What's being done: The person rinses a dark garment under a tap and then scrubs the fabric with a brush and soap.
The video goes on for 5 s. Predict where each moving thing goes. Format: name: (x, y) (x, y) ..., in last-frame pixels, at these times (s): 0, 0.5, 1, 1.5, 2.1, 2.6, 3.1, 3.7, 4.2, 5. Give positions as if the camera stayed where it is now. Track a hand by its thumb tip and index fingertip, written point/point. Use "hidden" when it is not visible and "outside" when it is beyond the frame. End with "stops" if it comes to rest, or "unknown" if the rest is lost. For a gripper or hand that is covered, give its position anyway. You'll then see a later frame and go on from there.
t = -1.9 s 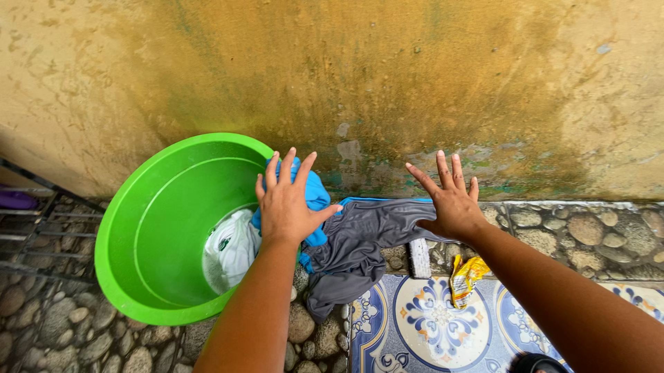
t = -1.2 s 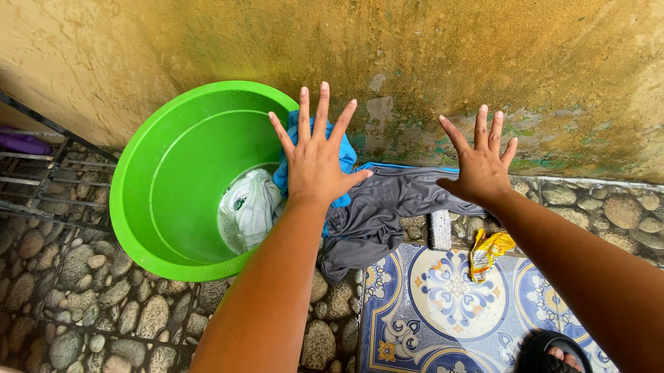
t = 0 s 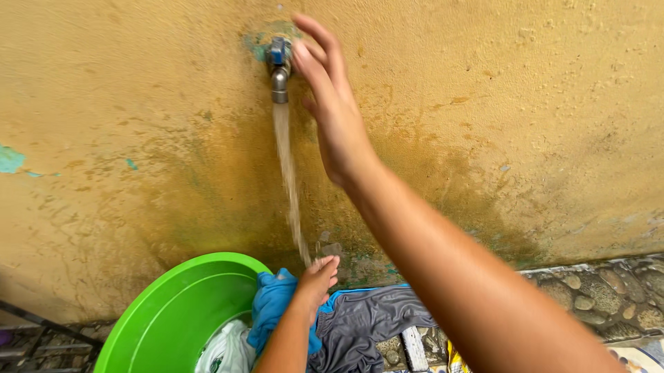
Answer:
grey garment with blue trim: (363, 323) (376, 339) (352, 342) (294, 303) (323, 315) (303, 291) (306, 296) (322, 310) (304, 291) (290, 308)
green plastic bucket: (187, 321) (156, 310) (96, 339) stops
left hand: (336, 262)/(334, 261) (283, 319)/(260, 294) (299, 352)/(290, 324) (282, 251)/(287, 257) (295, 284)/(310, 283) (265, 254)/(267, 242) (288, 279)/(292, 257) (292, 293)/(291, 266) (267, 264)/(276, 251) (263, 262)/(286, 276)
right hand: (306, 67)/(310, 39) (366, 350)/(394, 339) (314, 340)/(319, 333) (305, 275)/(303, 276) (305, 276)/(303, 284) (318, 292)/(311, 281) (303, 303)/(313, 251) (306, 262)/(299, 263) (341, 322)/(338, 325) (263, 53)/(252, 47)

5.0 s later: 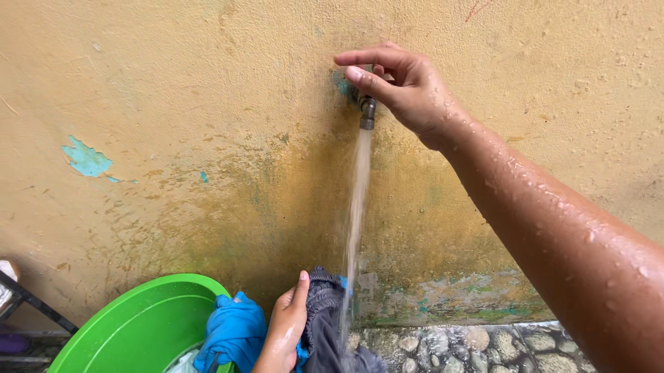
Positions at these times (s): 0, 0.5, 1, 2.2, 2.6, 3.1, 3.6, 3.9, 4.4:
grey garment with blue trim: (330, 326) (327, 341) (350, 326) (367, 305) (406, 362) outside (387, 330) (388, 335) (394, 310)
blue tap handle: (371, 81) (371, 67) (348, 78) hidden hidden hidden hidden hidden hidden
left hand: (303, 277)/(323, 294) (299, 286)/(316, 292) (317, 283)/(334, 278) (324, 267)/(295, 255) (406, 336)/(390, 320) (400, 330)/(394, 341) (344, 298)/(352, 307) (329, 292)/(335, 302) (355, 341)/(344, 312)
right hand: (351, 78)/(337, 73) (333, 47)/(368, 70) (376, 354)/(360, 293) (407, 274)/(395, 271) (392, 317)/(388, 317) outside/(384, 323) (460, 298)/(444, 305) (455, 336)/(447, 294) (484, 246)/(485, 234)

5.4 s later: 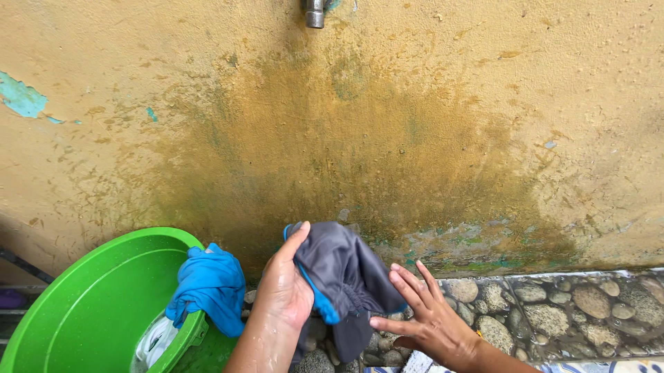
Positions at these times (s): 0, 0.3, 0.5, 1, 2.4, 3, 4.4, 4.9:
grey garment with blue trim: (342, 278) (348, 264) (366, 252) (386, 285) (362, 248) (382, 293) (403, 274) (415, 252)
left hand: (303, 231)/(310, 229) (292, 208)/(327, 210) (314, 220)/(344, 219) (362, 251)/(374, 256) (287, 233)/(298, 225) (338, 256)/(353, 268) (376, 265)/(398, 250) (365, 285)/(377, 283)
right hand: (393, 341)/(366, 319) (342, 276)/(360, 231) (382, 202)/(389, 178) (380, 221)/(380, 182) (436, 234)/(411, 199) (419, 239)/(394, 211) (442, 235)/(425, 184) (489, 181)/(533, 103)

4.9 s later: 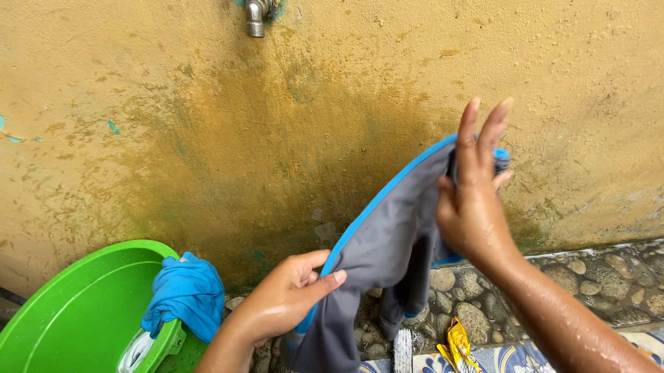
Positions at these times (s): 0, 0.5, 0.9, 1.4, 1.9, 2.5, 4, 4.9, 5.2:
grey garment with blue trim: (384, 243) (340, 305) (353, 265) (392, 259) (382, 187) (410, 190) (398, 216) (361, 278) (357, 273)
yellow soap packet: (458, 346) (458, 346) (458, 346) (458, 346) hidden hidden hidden (465, 361) (438, 310)
left hand: (340, 278)/(353, 277) (301, 241)/(322, 232) (320, 246)/(336, 234) (359, 238)/(362, 241) (307, 137)/(313, 159) (325, 233)/(341, 238) (355, 262)/(368, 191) (343, 283)/(319, 236) (341, 291)/(311, 235)
right hand: (448, 171)/(475, 96) (376, 252)/(371, 249) (360, 244)/(354, 231) (389, 205)/(386, 209) (394, 104)/(417, 109) (448, 59)/(456, 76) (354, 135)/(367, 149) (466, 371)/(478, 351) (445, 316)/(450, 309)

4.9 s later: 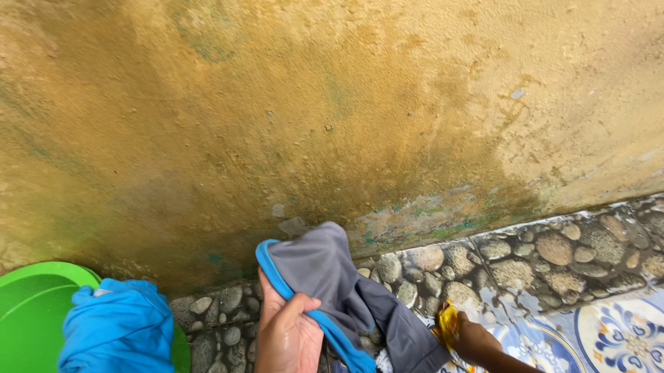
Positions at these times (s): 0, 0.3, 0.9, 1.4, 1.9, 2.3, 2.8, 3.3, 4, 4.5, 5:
grey garment with blue trim: (337, 290) (330, 285) (330, 311) (338, 326) (308, 345) (336, 348) (329, 345) (328, 323) (311, 316) (319, 324) (334, 331)
yellow soap packet: (447, 324) (422, 280) (368, 297) (338, 289) (321, 342) (344, 327) (336, 309) (344, 287) (347, 252) (342, 282) (347, 279)
left hand: (313, 304)/(280, 234) (310, 317)/(269, 235) (320, 320)/(279, 230) (329, 338)/(276, 234) (298, 363)/(261, 252) (317, 360)/(277, 244) (316, 349)/(279, 242) (319, 338)/(286, 239) (307, 337)/(262, 238) (323, 346)/(272, 236) (324, 337)/(292, 244)
right hand: (450, 338)/(461, 316) (430, 289)/(435, 280) (408, 292)/(407, 310) (376, 280)/(330, 232) (314, 321)/(320, 277) (339, 305)/(360, 290) (327, 297)/(353, 288) (309, 283)/(332, 284) (346, 243)/(336, 234) (323, 271)/(353, 284) (326, 275)/(363, 281)

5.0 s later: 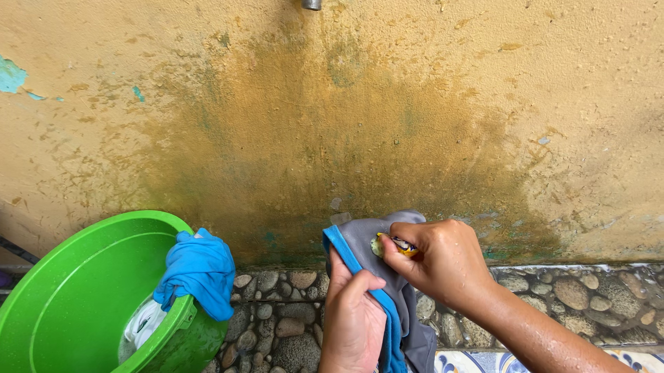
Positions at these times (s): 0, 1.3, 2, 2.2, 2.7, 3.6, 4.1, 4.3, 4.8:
grey garment with blue trim: (384, 280) (351, 250) (357, 254) (367, 262) (376, 250) (393, 304) (386, 289) (374, 284) (379, 289)
yellow soap packet: (397, 246) (428, 262) stops
scrub brush with white bristles: hidden hidden (429, 278) (419, 262) (376, 254) (396, 236) (394, 236) (375, 248) (370, 254)
left hand: (379, 279)/(359, 221) (327, 238)/(324, 218) (347, 262)/(328, 226) (358, 262)/(342, 231) (376, 269)/(368, 226) (374, 291)/(376, 248) (365, 272)/(374, 233) (364, 268)/(371, 236) (368, 262)/(370, 231)
right hand: (382, 242)/(406, 253) outside/(397, 369) (410, 250)/(407, 260) (400, 254)/(403, 245) (377, 269)/(370, 222) (385, 247)/(385, 219) (380, 246)/(382, 220) (373, 260)/(374, 230) (367, 258)/(367, 228)

